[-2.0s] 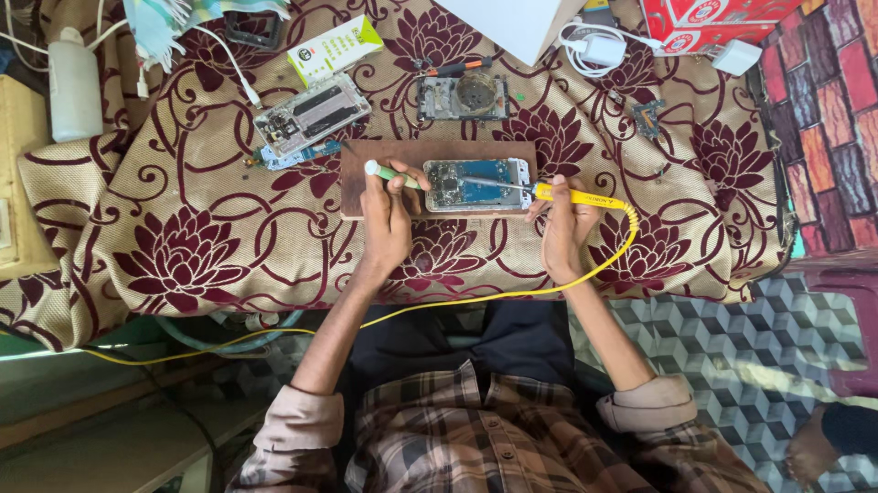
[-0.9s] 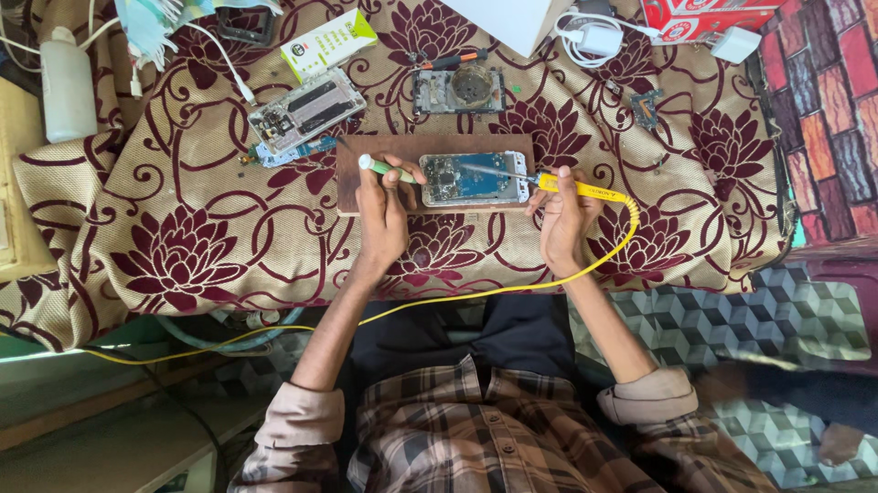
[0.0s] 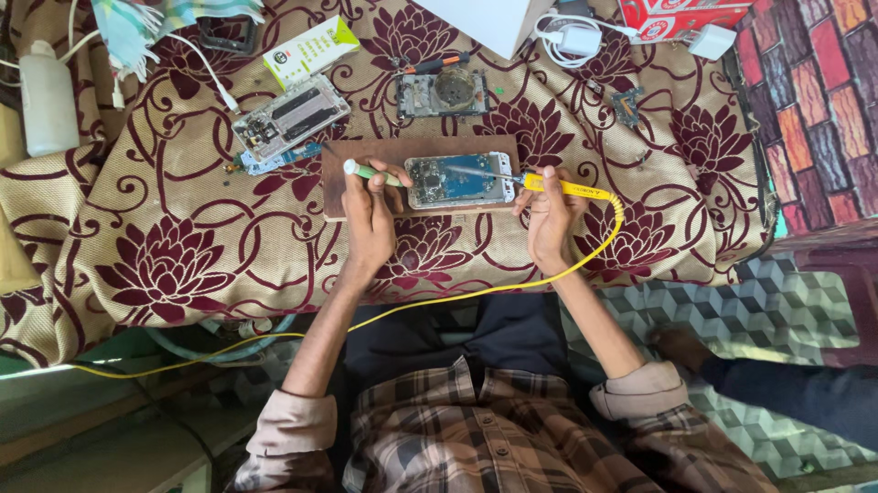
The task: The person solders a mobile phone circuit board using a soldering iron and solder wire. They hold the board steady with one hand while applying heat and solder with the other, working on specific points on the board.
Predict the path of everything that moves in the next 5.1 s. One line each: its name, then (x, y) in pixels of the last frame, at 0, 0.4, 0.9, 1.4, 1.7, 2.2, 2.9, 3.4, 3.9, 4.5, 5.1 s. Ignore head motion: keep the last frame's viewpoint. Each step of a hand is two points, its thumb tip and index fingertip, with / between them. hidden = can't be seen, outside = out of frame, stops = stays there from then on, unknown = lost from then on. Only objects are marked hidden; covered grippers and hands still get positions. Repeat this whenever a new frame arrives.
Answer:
yellow soldering iron: (539, 182) (548, 184) (543, 183) (538, 186) (531, 187) (513, 196) (523, 175) (527, 178) (524, 169) (543, 177) (522, 177)
right hand: (552, 172)/(537, 176) (566, 169)/(549, 176) (556, 167)/(543, 177) (549, 172)/(535, 184) (544, 170)/(530, 182) (502, 172)/(513, 205) (527, 159)/(529, 188) (534, 161)/(527, 184) (533, 154)/(528, 183) (557, 164)/(541, 190) (534, 168)/(520, 172)

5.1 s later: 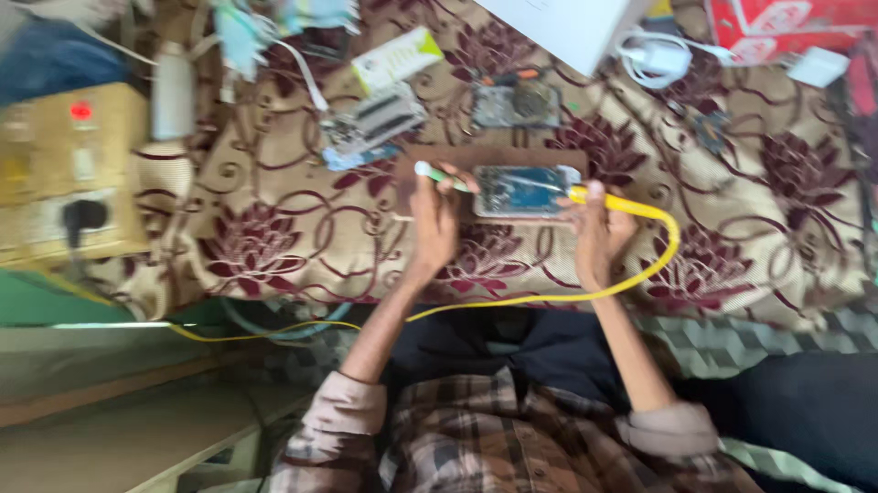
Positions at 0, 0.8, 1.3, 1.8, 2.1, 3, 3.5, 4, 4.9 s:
green screwdriver with white cap: (438, 175) hidden hidden hidden (400, 95) (393, 139) (378, 168) (450, 73) (425, 88)
blue-green striped cloth: (261, 27) (281, 4) (306, 26) (394, 28) (427, 56) (435, 75) (435, 75) hidden hidden
dark phone mid-frame: (324, 42) (324, 42) (324, 42) (324, 42) (324, 42) (324, 42) (324, 42) (499, 51) (449, 40)
left hand: (438, 175)/(449, 170) (252, 26)/(224, 23) (280, 32)/(277, 26) (375, 27)/(364, 6) (414, 107)/(421, 99) (405, 136)/(411, 142) (387, 164)/(390, 154) (448, 107)/(452, 74) (435, 94)/(443, 95)
right hand: (596, 186)/(580, 189) (586, 177)/(572, 185) stops

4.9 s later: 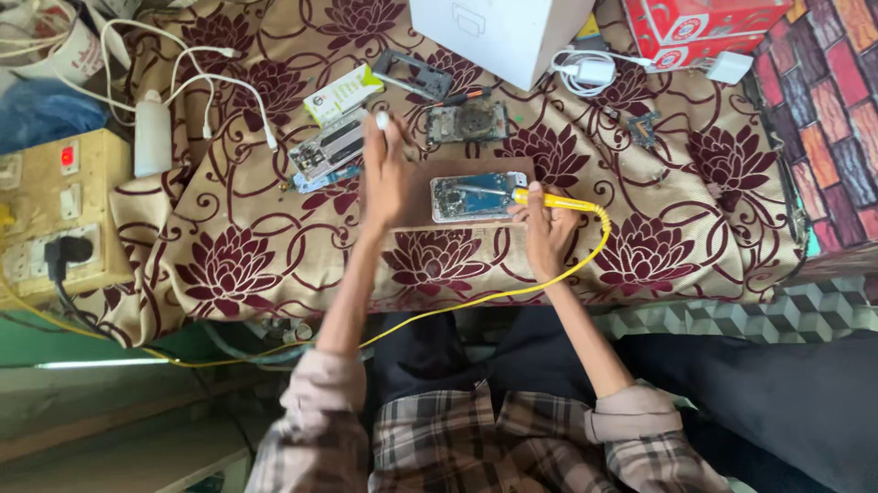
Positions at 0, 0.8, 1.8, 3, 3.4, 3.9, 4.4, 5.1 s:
yellow soldering iron: (525, 197) (527, 208) (530, 209) (522, 198) (521, 168) (524, 206) (512, 233) (519, 225)
green screwdriver with white cap: (381, 122) (391, 194) (397, 197) (396, 205) (396, 200) (400, 202) stops
left hand: (391, 127)/(399, 127) (384, 190)/(396, 181) (391, 196)/(402, 191) (390, 200)/(403, 197) (392, 200)/(403, 196) (393, 201)/(404, 197) (395, 202)/(405, 198) (400, 203)/(407, 197)
right hand: (533, 187)/(523, 197) (537, 194)/(526, 205) (540, 196)/(529, 207) (531, 183)/(524, 200) (532, 159)/(532, 187) (533, 194)/(524, 209) (516, 228)/(518, 231) (530, 221)/(523, 228)

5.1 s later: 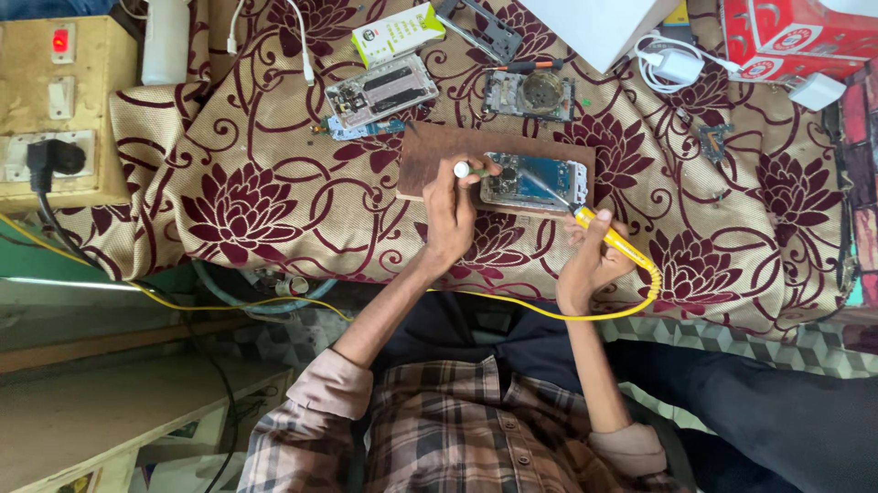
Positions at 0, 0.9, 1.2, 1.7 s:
right hand: (602, 217)/(588, 221) (600, 222)/(590, 234) (603, 223)/(592, 235) (586, 225)/(583, 245)

